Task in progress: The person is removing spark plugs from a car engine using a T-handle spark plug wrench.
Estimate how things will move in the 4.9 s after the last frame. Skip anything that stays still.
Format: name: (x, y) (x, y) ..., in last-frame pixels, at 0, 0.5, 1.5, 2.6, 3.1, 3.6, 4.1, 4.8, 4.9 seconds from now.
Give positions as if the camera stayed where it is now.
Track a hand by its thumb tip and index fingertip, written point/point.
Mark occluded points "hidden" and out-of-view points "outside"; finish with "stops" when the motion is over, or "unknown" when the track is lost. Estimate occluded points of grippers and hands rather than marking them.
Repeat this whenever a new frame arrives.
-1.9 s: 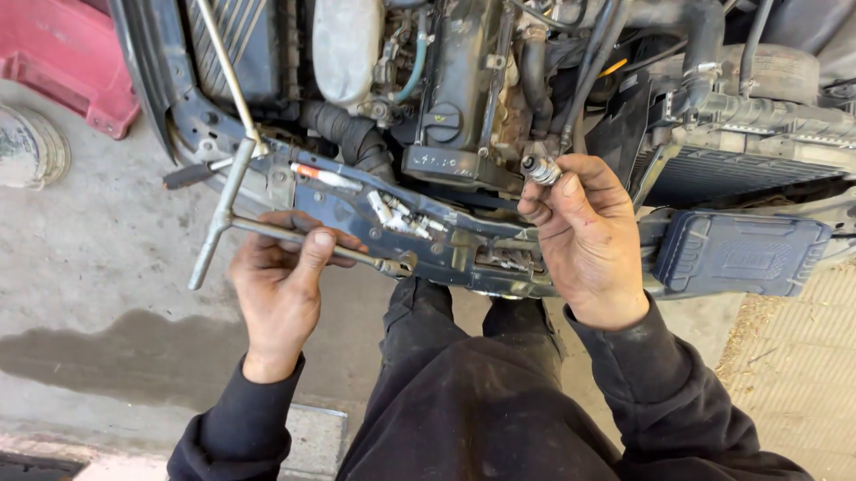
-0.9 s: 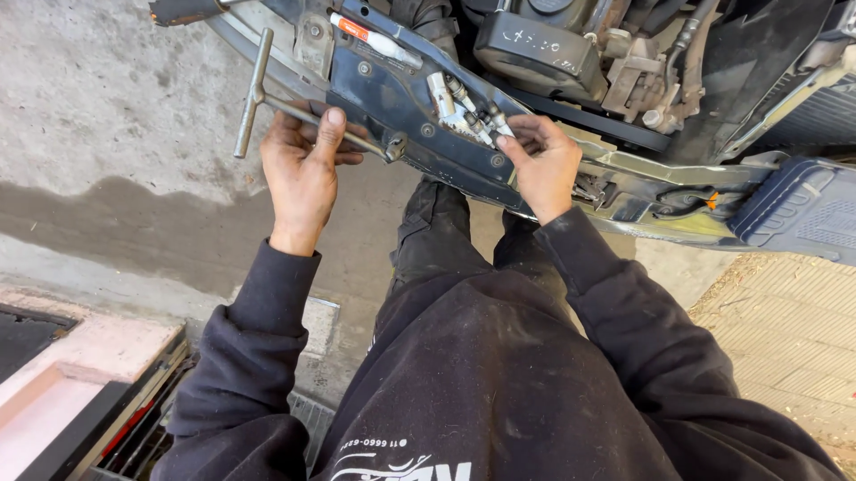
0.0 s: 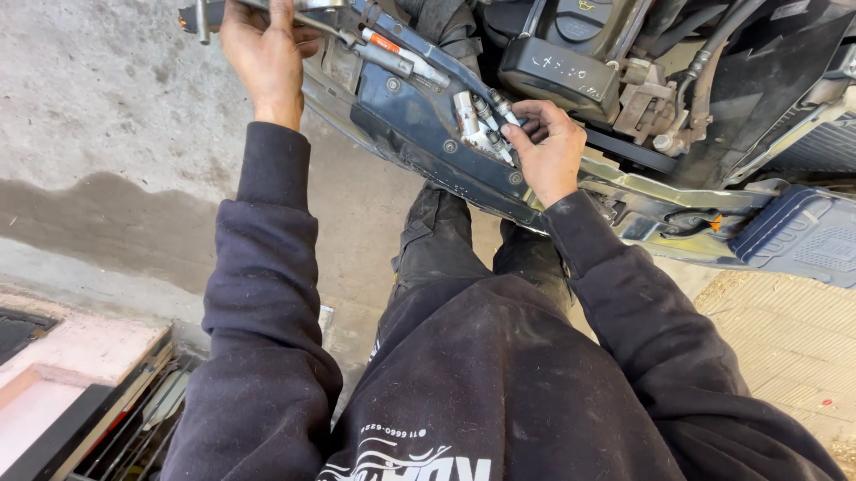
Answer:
white spark plug: (506, 111) (512, 109) (545, 189) (536, 178) (540, 178) (538, 174) (528, 168) (535, 169) (535, 170)
white spark plug: (499, 147) (499, 147) (499, 147) (507, 142) (479, 134) (475, 114) (471, 95) stops
silver socket: (465, 112) (465, 112) (459, 100) hidden hidden (363, 10) stops
left hand: outside (292, 1)/(287, 29) (461, 119)/(446, 75) (502, 127)/(482, 134) (467, 121)/(468, 118) (475, 84)/(461, 94) (475, 102)/(454, 90) (493, 122)/(492, 107) (494, 124)/(493, 104)
right hand: (507, 128)/(518, 109) (519, 118)/(529, 102) (557, 205)/(556, 195) (542, 189)/(547, 184) (545, 189)/(553, 184) (540, 187)/(549, 185) (530, 181)/(540, 180) (538, 184)/(548, 182) (538, 184)/(548, 182)

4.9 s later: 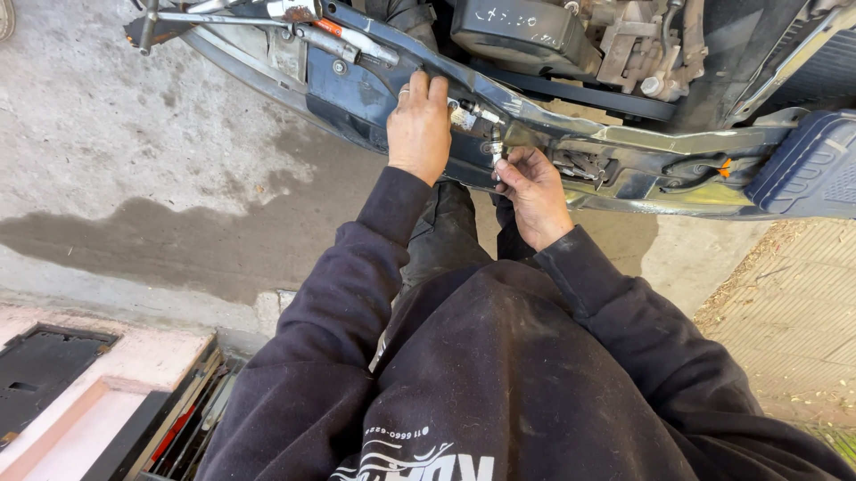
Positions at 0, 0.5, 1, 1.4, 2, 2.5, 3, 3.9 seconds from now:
white spark plug: (496, 151) (493, 146) (491, 143) (474, 129) (452, 111) stops
left hand: (446, 107)/(440, 87) (428, 90)/(406, 90) (436, 106)/(418, 106) (442, 114)/(423, 121) (453, 145)/(443, 137) (450, 142)/(441, 141) (449, 143)/(436, 145) (452, 144)/(437, 148)
right hand: (501, 165)/(511, 162) (497, 159)/(508, 156) (495, 158)/(506, 155) (475, 146)/(486, 143) (456, 124)/(467, 124) (484, 127)/(495, 110) (486, 119)/(497, 119) (471, 128)/(487, 135)

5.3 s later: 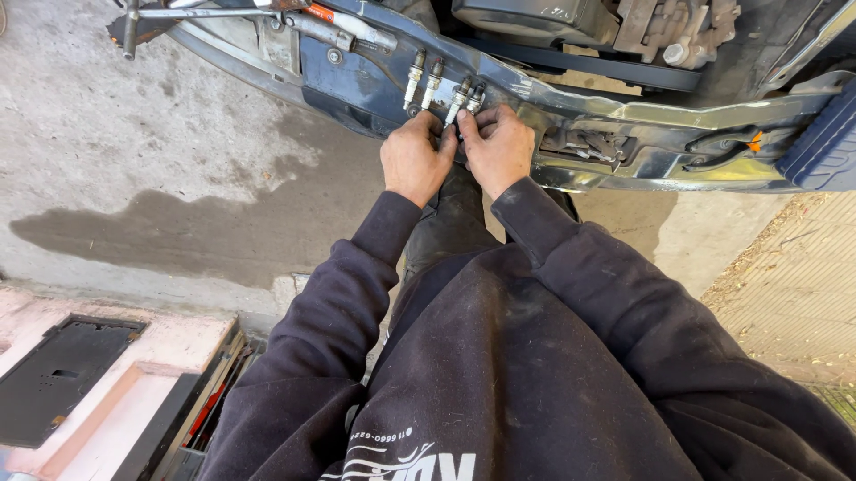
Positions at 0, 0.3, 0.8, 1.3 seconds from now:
left hand: (451, 130)/(437, 134) (451, 127)/(436, 133) (454, 129)/(436, 132) (422, 235)/(414, 217)
right hand: (461, 113)/(474, 128) (462, 114)/(475, 130) (461, 117)/(475, 131) (511, 174)/(520, 175)

